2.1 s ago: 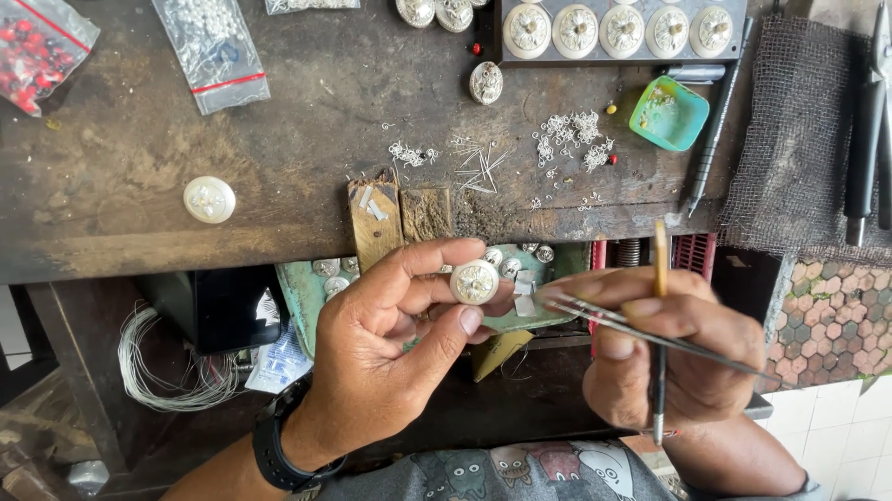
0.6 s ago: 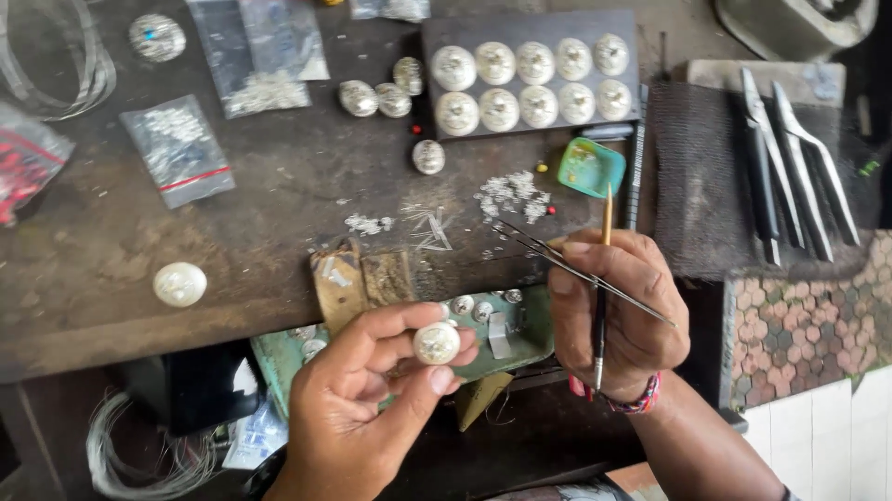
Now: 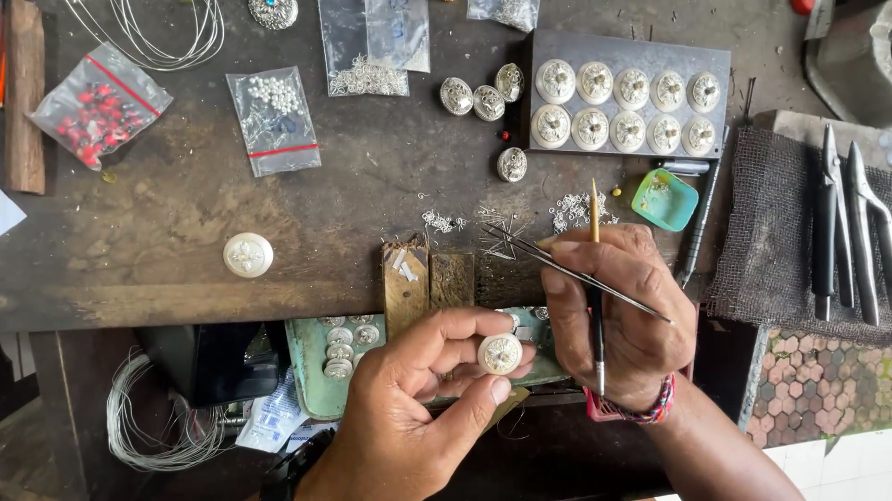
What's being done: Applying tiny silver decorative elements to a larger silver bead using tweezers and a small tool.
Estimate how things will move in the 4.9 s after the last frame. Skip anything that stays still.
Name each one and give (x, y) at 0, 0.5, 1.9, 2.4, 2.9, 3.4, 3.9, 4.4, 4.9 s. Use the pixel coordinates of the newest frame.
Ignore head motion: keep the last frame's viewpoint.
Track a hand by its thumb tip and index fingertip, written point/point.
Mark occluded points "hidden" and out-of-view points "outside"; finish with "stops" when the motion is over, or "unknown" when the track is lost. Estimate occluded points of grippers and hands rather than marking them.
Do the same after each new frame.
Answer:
long metal tweezers: (578, 274) (554, 270) (550, 285) (656, 308) (640, 366) (640, 389) (659, 396) (648, 378) (644, 378)
thin black and tan brush: (596, 289) (572, 283) (568, 294) (660, 325) (661, 393) (650, 403) (667, 410) (659, 398) (654, 397)
left hand: (504, 381)/(511, 328) (501, 382)/(508, 329) (501, 386)/(506, 328) (515, 392)/(511, 331) (515, 402)/(502, 336) (511, 393)/(497, 329) stops
right hand: (557, 272)/(568, 257) (536, 262)/(538, 250) (532, 282)/(534, 266) (619, 307)/(633, 291) (636, 380)/(634, 358) (627, 396)/(638, 376) (646, 400)/(656, 384) (638, 386)/(649, 367) (629, 384)/(640, 366)

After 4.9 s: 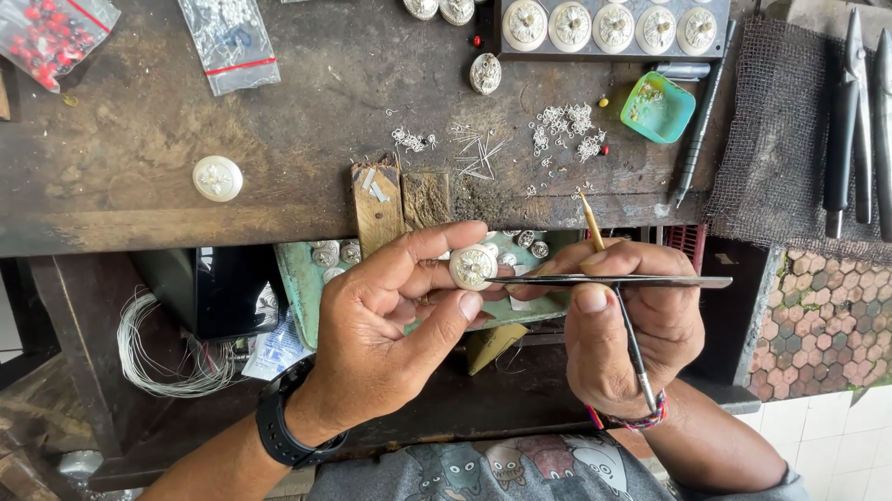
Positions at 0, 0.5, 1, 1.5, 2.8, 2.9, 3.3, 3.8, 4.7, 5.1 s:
long metal tweezers: (609, 280) (620, 291) (606, 314) stops
thin black and tan brush: (617, 298) (626, 305) (607, 317) stops
right hand: (593, 286)/(605, 269) (604, 298)/(622, 279) (577, 307)/(576, 313) (568, 309)/(572, 311) (575, 306)/(575, 312) (572, 309)/(573, 317) (574, 308)/(571, 312) (573, 310)/(573, 315) (571, 309)/(575, 309) (574, 311)/(575, 308)

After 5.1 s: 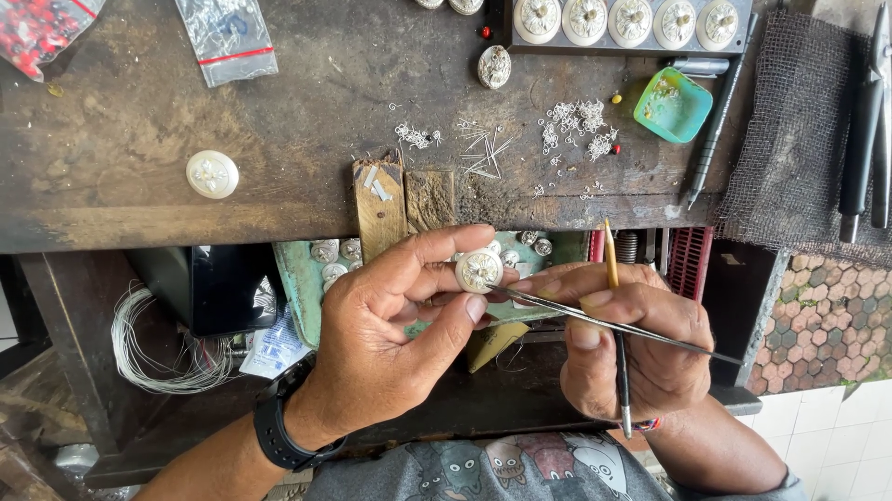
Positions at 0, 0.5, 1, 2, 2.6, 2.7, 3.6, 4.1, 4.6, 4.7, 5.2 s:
ornate domed silver bead: (479, 270) (477, 272) (477, 292) (485, 312) (491, 309) (488, 307) (290, 350) (313, 343) (486, 359) (502, 360) (508, 347)
long metal tweezers: (615, 324) (649, 328) (697, 330) (770, 345) (751, 320) (739, 314) (690, 304) (676, 311) (731, 329) (754, 338) (712, 306)
thin black and tan brush: (617, 327) (646, 331) (689, 346) (767, 371) (746, 349) (736, 341) (689, 328) (675, 331) (722, 349) (739, 359) (718, 335)
left hand: (477, 302)/(482, 236) (478, 303)/(487, 234) (492, 334)/(491, 258) (478, 337)/(499, 278) (484, 335)/(503, 276) (481, 334)/(501, 273) (332, 348)/(240, 363) (357, 343)/(262, 360) (513, 381)/(471, 348) (521, 388)/(491, 349) (527, 372)/(518, 324)
right hand: (586, 320)/(586, 315) (617, 328)/(634, 307) (662, 330)/(686, 304) (747, 340)/(767, 327) (729, 318)/(749, 301) (718, 310)/(736, 299) (656, 297)/(678, 276) (646, 298)/(675, 287) (707, 323)/(711, 306) (715, 338)/(733, 316) (673, 317)/(697, 286)

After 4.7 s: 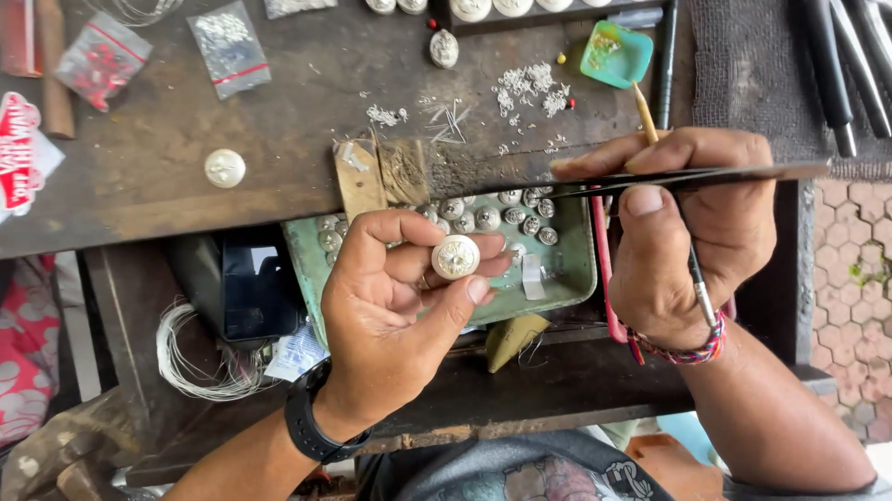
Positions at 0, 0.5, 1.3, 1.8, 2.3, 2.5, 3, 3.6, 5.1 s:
long metal tweezers: (683, 180) (641, 165) (587, 229) (587, 228) (586, 227) (586, 227) (586, 226) (587, 226) (598, 222)
thin black and tan brush: (676, 206) (656, 193) (605, 243) (604, 242) (602, 241) (603, 241) (603, 240) (604, 240) (622, 241)
left hand: (481, 287)/(442, 245) (489, 277)/(471, 227) (484, 276)/(462, 220) (484, 276)/(461, 220) (483, 274)/(461, 218) (484, 274)/(461, 218) (484, 274)/(461, 218) (485, 274)/(463, 218) (480, 273)/(431, 233)
right hand: (644, 187)/(662, 168) (608, 185)/(625, 152) (549, 244)/(571, 217) (548, 246)/(570, 215) (544, 246)/(565, 216) (545, 246)/(566, 216) (545, 243)/(566, 214) (544, 241)/(565, 216) (568, 243)/(573, 211)

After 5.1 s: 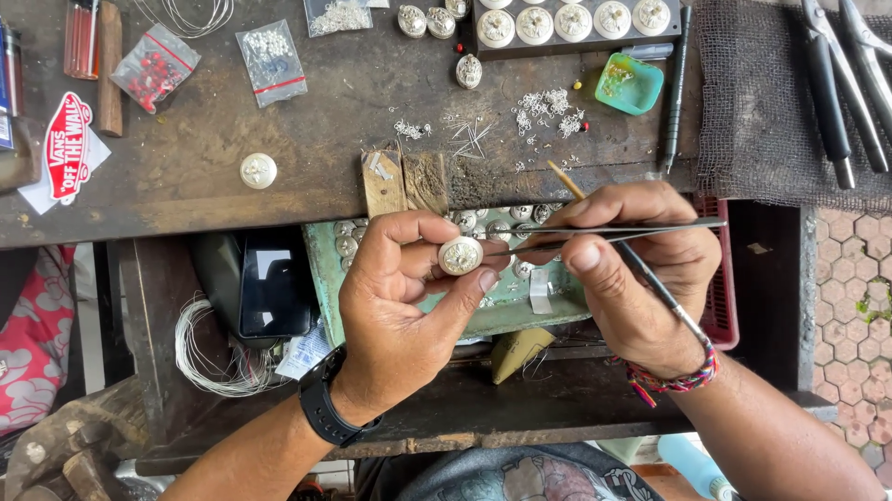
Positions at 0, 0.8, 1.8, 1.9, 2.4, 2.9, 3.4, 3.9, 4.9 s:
ornate domed silver bead: (460, 255) (460, 260) (460, 260) (461, 260) (461, 246) (467, 241) (469, 242) (474, 246) (478, 244)
long metal tweezers: (606, 234) (589, 248) (589, 246) (589, 246) (620, 231) (615, 238) (610, 283) (601, 283) (587, 291)
thin black and tan brush: (627, 252) (609, 262) (608, 261) (609, 261) (635, 247) (623, 253) (606, 278) (597, 282) (583, 289)
left hand: (494, 277)/(451, 238) (491, 277)/(446, 242) (492, 278)/(447, 240) (491, 276)/(446, 238) (486, 268)/(455, 225) (482, 266)/(472, 210) (480, 265)/(477, 207) (481, 270)/(482, 209) (500, 275)/(483, 208)
right hand: (578, 251)/(583, 223) (555, 260)/(568, 234) (553, 258)/(567, 233) (553, 258)/(567, 233) (587, 236)/(602, 217) (570, 241)/(597, 228) (559, 275)/(577, 267) (546, 278)/(564, 282) (538, 276)/(549, 275)

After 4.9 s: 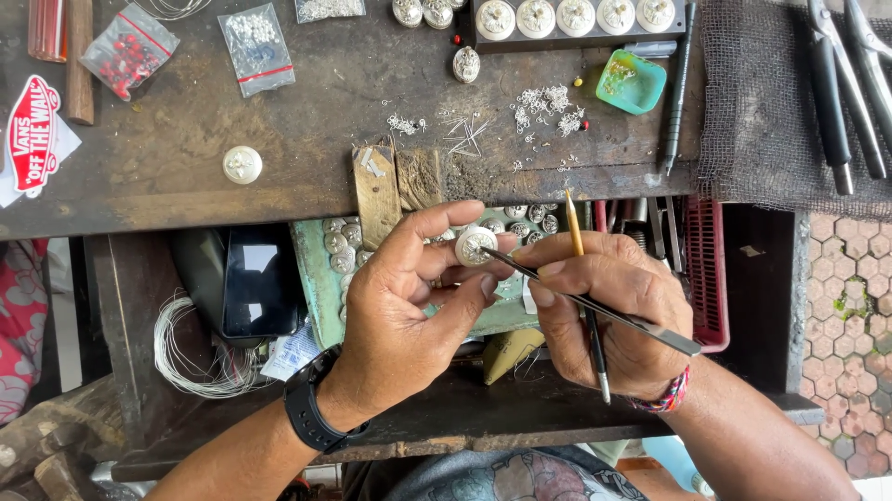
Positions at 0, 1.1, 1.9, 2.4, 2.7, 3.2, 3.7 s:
ornate domed silver bead: (475, 246) (582, 123) outside outside outside outside outside
long metal tweezers: (591, 301) (754, 134) outside outside outside outside outside
thin black and tan brush: (587, 298) (752, 163) outside outside outside outside outside
left hand: (499, 281)/(482, 211) (470, 238)/(464, 210) (460, 219)/(461, 199) (460, 215)/(460, 194) (457, 216)/(462, 193) (460, 212)/(465, 192) (473, 226)/(467, 210)
right hand: (540, 284)/(551, 283) (689, 134)/(728, 108) outside outside outside outside outside

